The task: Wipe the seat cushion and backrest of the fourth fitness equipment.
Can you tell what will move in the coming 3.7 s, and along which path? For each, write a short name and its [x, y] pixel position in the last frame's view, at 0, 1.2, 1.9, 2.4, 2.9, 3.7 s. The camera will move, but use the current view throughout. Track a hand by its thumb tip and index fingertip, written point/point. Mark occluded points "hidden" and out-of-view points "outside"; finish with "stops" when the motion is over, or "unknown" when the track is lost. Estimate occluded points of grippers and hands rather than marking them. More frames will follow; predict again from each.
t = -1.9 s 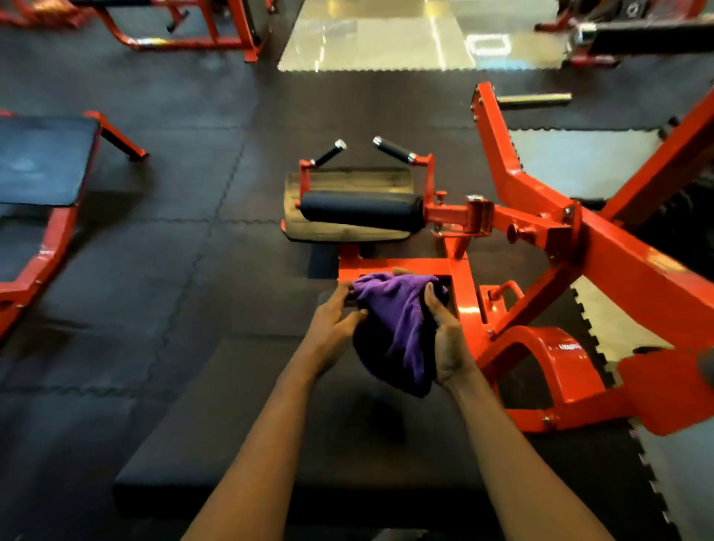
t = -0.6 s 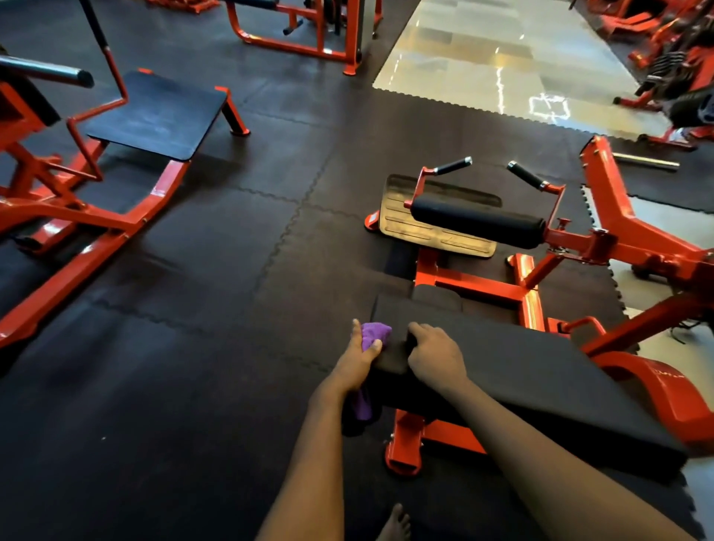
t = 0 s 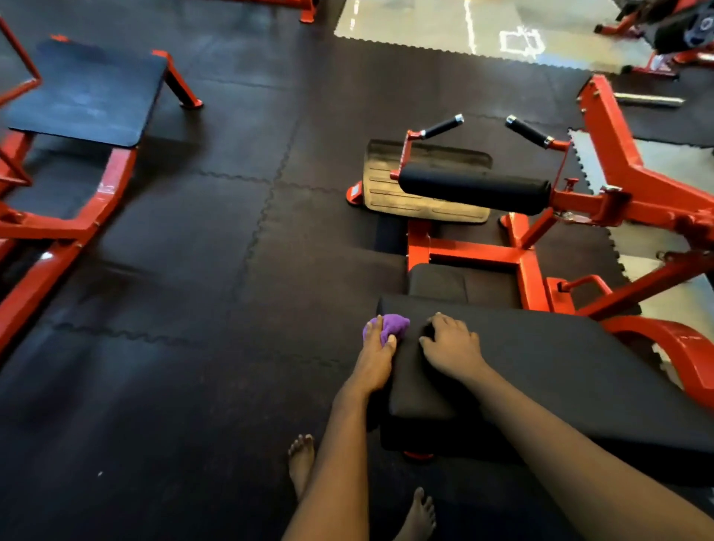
purple and black cleaning cloth: [386, 329] [372, 314] [393, 303] [439, 300] [422, 294] [504, 309]
left hand: [394, 341]/[378, 325] [369, 314]/[368, 313] [410, 294]/[415, 302] [455, 286]/[448, 309] [463, 279]/[436, 309] [526, 297]/[522, 313]
right hand: [425, 336]/[431, 320] [425, 325]/[431, 309] [490, 316]/[497, 315] [483, 319]/[500, 317] [487, 310]/[504, 316] [559, 323]/[581, 327]

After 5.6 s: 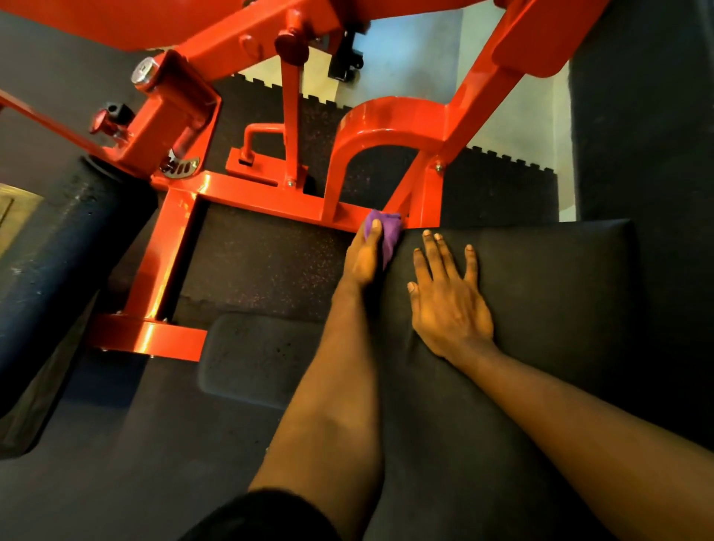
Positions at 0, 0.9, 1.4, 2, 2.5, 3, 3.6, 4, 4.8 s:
purple and black cleaning cloth: [386, 236] [486, 299] [471, 368] [433, 462] outside outside [152, 532] [278, 391] [323, 380]
left hand: [386, 220]/[383, 224] [544, 291]/[513, 259] [535, 349]/[480, 298] [481, 474]/[444, 412] outside/[230, 450] outside/[44, 508] [125, 514]/[121, 489] [244, 358]/[248, 343] [221, 323]/[234, 312]
right hand: [417, 284]/[423, 250] [616, 269]/[616, 232] [615, 272]/[614, 235] [576, 335]/[564, 304] outside outside/[183, 515] [226, 536]/[225, 521] [278, 383]/[305, 367] [305, 368]/[329, 357]

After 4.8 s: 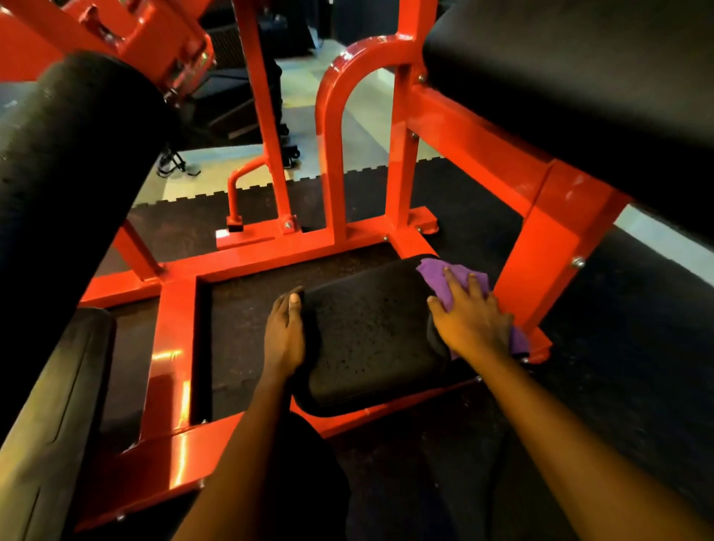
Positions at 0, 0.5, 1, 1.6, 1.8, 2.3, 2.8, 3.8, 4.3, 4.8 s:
purple and black cleaning cloth: [466, 303] [458, 303] [465, 308] [441, 284] [430, 271] [429, 273] [477, 332] [431, 288] [436, 349] [416, 292]
right hand: [434, 302]/[452, 272] [451, 296]/[465, 274] [442, 301]/[451, 272] [417, 276]/[419, 254] [409, 259]/[415, 248] [408, 259]/[416, 247] [445, 329]/[453, 296] [383, 279]/[386, 258] [390, 345]/[393, 312] [383, 289]/[387, 265]

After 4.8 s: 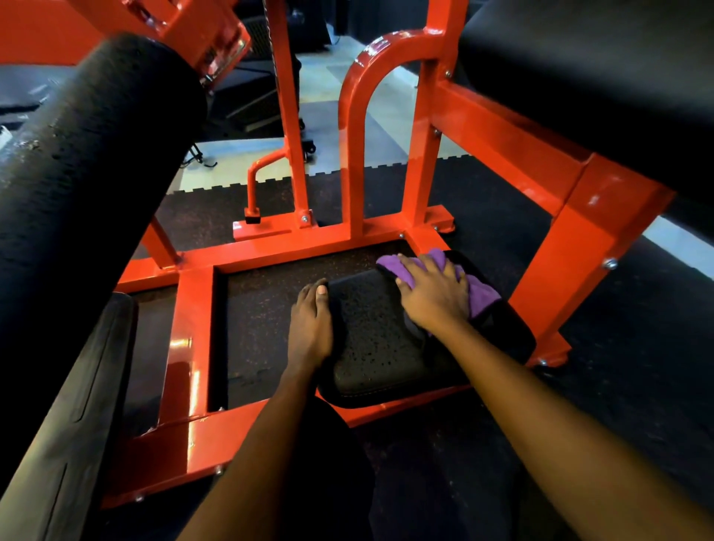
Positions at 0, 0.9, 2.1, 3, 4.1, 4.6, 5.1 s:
purple and black cleaning cloth: [441, 288] [485, 307] [416, 316] [468, 287] [397, 287] [373, 348] [460, 333]
left hand: [319, 288]/[325, 282] [317, 287]/[322, 281] [312, 307]/[309, 294] [308, 309]/[308, 296] [277, 318]/[301, 336] [285, 312]/[308, 326] [287, 316]/[310, 334]
right hand: [407, 284]/[411, 259] [465, 289]/[470, 274] [371, 321]/[370, 296] [436, 270]/[444, 261] [365, 282]/[372, 262] [338, 343]/[348, 323] [422, 313]/[433, 314]

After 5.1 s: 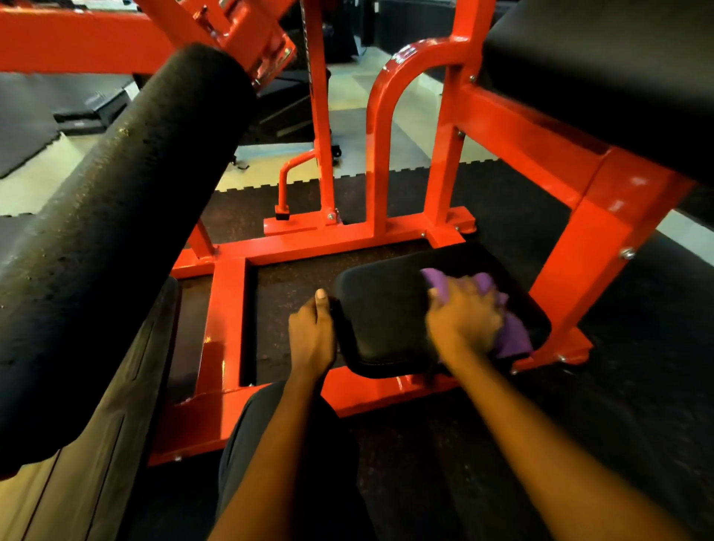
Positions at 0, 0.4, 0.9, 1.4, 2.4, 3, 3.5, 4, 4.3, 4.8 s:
purple and black cleaning cloth: [477, 315] [491, 317] [446, 281] [412, 310] [390, 310] [508, 322] [527, 331] [512, 295] [495, 271] [465, 257]
left hand: [319, 289]/[337, 310] [317, 289]/[336, 310] [388, 270]/[401, 231] [379, 267]/[412, 242] [334, 280]/[341, 274] [358, 270]/[352, 275] [360, 263]/[350, 272] stops
right hand: [442, 295]/[452, 298] [469, 299]/[475, 287] [467, 241]/[461, 219] [434, 266]/[432, 263] [362, 287]/[371, 259] [485, 305]/[512, 292] [528, 291]/[533, 305] [508, 265]/[501, 266] [488, 251]/[493, 248] [442, 239]/[439, 243]

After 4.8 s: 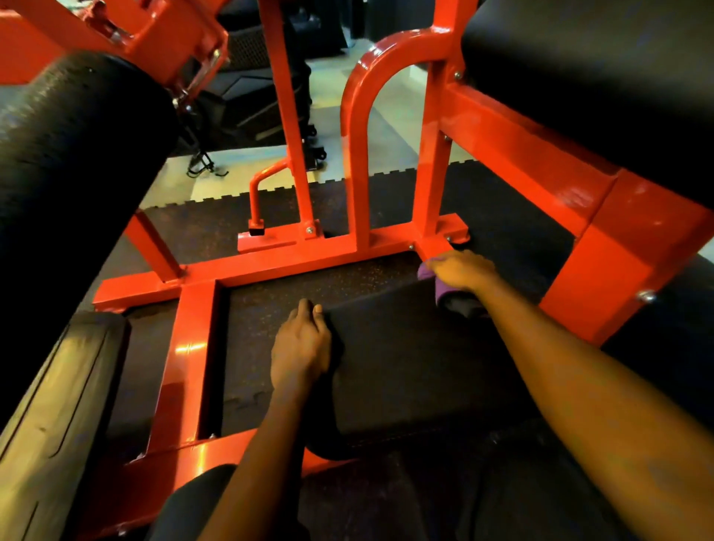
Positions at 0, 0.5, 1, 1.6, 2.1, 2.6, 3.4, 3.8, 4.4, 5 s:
purple and black cleaning cloth: [452, 290] [448, 285] [347, 313] [322, 355] [338, 380] [347, 417] [392, 424] [422, 418] [462, 410] [485, 324]
left hand: [317, 308]/[317, 321] [307, 307]/[310, 319] [239, 349]/[248, 362] [195, 383]/[206, 411] [191, 380]/[205, 410] [241, 341]/[256, 355] [305, 328]/[301, 325] [304, 330]/[300, 325] [301, 331]/[301, 329] [290, 332]/[303, 327]
right hand: [424, 270]/[422, 273] [419, 273]/[416, 286] [291, 307]/[295, 307] [263, 397]/[283, 386] [277, 431]/[288, 410] [294, 441]/[276, 405] [371, 413]/[411, 398] unknown

